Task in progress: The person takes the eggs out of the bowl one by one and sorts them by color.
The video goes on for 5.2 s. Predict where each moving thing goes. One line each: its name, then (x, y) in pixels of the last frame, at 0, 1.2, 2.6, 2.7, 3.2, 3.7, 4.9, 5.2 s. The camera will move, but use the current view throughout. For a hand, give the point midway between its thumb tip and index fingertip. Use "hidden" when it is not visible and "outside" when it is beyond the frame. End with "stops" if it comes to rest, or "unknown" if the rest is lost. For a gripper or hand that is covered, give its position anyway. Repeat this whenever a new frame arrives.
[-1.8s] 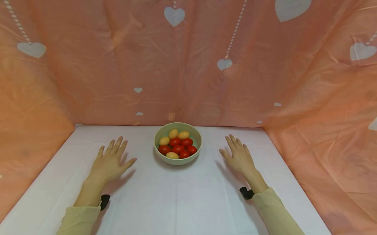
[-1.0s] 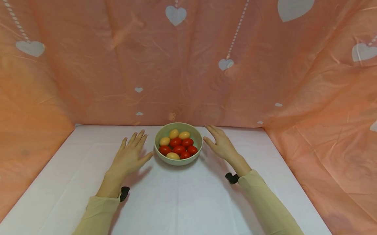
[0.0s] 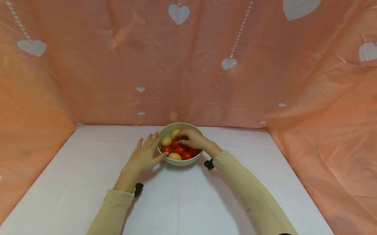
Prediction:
red egg: (176, 143) (176, 144) (181, 139) (181, 141) (177, 161) (164, 177) (157, 183) (157, 184)
right hand: (174, 140) (175, 143) (177, 139) (177, 141) (171, 162) (158, 178) (152, 182) (152, 182)

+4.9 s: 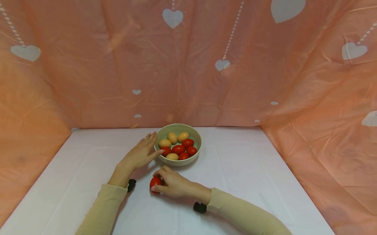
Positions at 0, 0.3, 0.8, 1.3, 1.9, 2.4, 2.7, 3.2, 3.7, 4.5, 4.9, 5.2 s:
right hand: (150, 183) (151, 183) (151, 183) (154, 178) (164, 157) (171, 145) (172, 145) (173, 148) (173, 150) (172, 147) (172, 143) (173, 142)

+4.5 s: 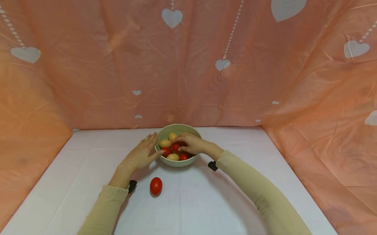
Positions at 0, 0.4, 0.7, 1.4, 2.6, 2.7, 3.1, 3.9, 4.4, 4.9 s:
red egg: (177, 148) (177, 144) (177, 144) (175, 155) (170, 185) stops
right hand: (172, 147) (173, 144) (173, 143) (172, 153) (166, 182) (166, 182) (166, 183) (167, 182) (167, 182) (169, 175)

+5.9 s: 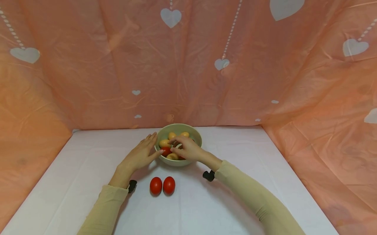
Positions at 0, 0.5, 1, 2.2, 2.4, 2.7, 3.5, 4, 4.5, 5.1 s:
red egg: (166, 151) (166, 151) (165, 152) (165, 147) (165, 145) (169, 142) (181, 143) (186, 155) (183, 172) (182, 184)
right hand: (167, 147) (164, 148) (161, 150) (162, 146) (163, 144) (166, 141) (179, 141) (184, 153) (180, 169) (178, 179)

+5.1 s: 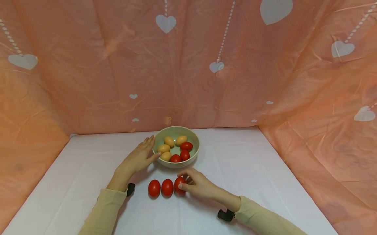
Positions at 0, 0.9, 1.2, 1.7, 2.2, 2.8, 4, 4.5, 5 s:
right hand: (176, 181) (175, 183) (176, 182) (176, 182) (180, 171) (176, 153) (170, 160) (171, 159) (170, 156)

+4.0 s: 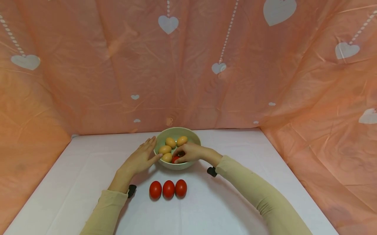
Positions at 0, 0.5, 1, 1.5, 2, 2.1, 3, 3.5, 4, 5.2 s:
red egg: (176, 159) (176, 159) (176, 158) (176, 151) (180, 150) (182, 151) (194, 169) (193, 181) (193, 186) (194, 187)
right hand: (172, 161) (172, 160) (172, 157) (173, 150) (178, 149) (180, 150) (191, 169) (190, 181) (189, 187) (190, 184)

